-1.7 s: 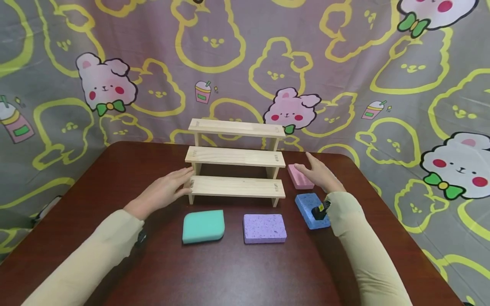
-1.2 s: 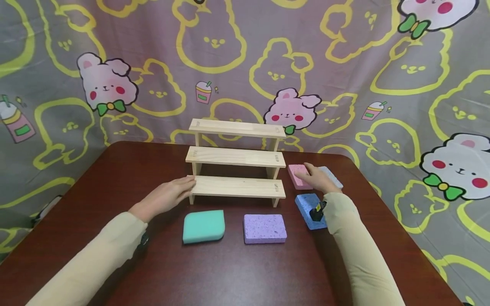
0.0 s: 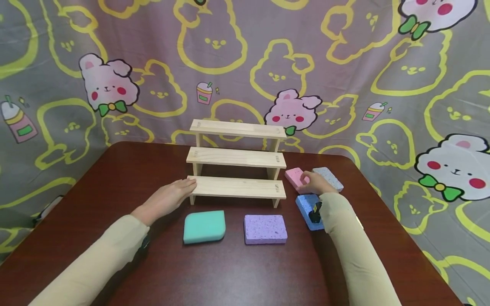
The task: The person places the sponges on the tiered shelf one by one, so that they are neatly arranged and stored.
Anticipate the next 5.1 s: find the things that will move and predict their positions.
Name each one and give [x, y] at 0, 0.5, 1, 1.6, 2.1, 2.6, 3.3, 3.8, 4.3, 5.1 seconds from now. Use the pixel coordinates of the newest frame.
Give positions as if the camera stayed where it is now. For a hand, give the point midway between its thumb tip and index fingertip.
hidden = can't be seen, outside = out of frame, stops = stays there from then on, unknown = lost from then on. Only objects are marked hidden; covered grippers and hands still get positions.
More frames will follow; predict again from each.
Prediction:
pink sponge: [299, 179] [301, 176] [308, 157] [309, 136] [295, 123] [279, 113] [243, 108] [228, 116] [222, 122] [218, 124]
right hand: [299, 185] [304, 180] [313, 161] [315, 140] [302, 128] [284, 117] [248, 111] [233, 119] [227, 128] [224, 125]

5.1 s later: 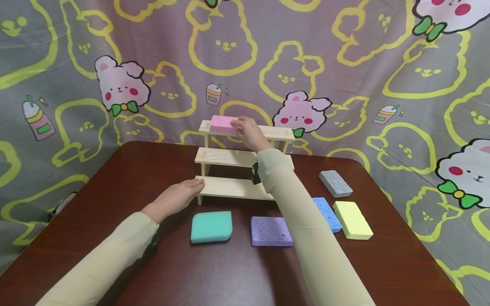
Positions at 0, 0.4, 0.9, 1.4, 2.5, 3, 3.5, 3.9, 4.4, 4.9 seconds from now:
right hand: [233, 126] [232, 126] [233, 122] [243, 114] [285, 114] [308, 121] [330, 134] [338, 148] [341, 163] [337, 175]

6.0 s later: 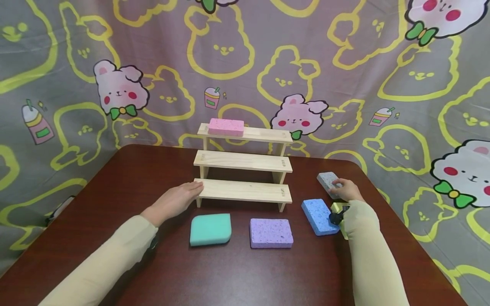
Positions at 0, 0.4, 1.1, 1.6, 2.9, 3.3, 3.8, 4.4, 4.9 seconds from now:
gray sponge: [332, 184] [332, 185] [330, 170] [328, 156] [297, 133] [289, 131] [276, 132] [269, 134] [266, 132]
right hand: [332, 188] [333, 188] [334, 173] [333, 160] [304, 139] [294, 137] [282, 139] [275, 139] [272, 135]

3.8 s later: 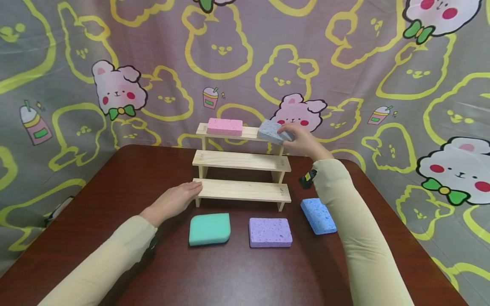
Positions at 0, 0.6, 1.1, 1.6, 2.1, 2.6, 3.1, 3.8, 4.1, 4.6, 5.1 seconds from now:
gray sponge: [275, 132] [267, 133] [264, 131] stops
right hand: [281, 138] [273, 138] [271, 134] [269, 133] [269, 133] [270, 133] [270, 133] [280, 131] [283, 134] [294, 147] [295, 167]

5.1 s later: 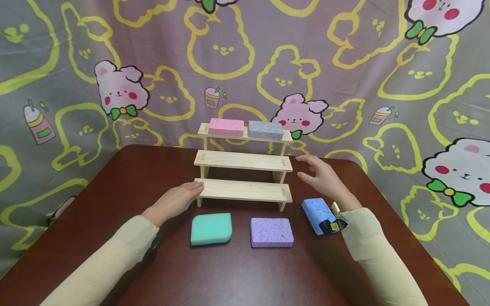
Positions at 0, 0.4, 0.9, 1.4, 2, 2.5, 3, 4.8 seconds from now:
blue sponge: [321, 216] [321, 216] [321, 216] [321, 216] [320, 216] [317, 213] [318, 201] [301, 168]
right hand: [297, 167] [302, 182] [308, 201] [313, 213] [311, 218] [315, 217] [320, 203] [305, 175]

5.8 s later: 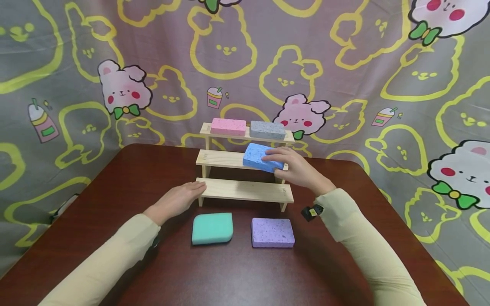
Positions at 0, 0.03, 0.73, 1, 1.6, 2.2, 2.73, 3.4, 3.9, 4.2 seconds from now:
blue sponge: [264, 158] [263, 158] [246, 157] [240, 156] [231, 157] [227, 158] stops
right hand: [268, 165] [267, 165] [250, 163] [244, 162] [234, 162] [230, 161] [230, 160] stops

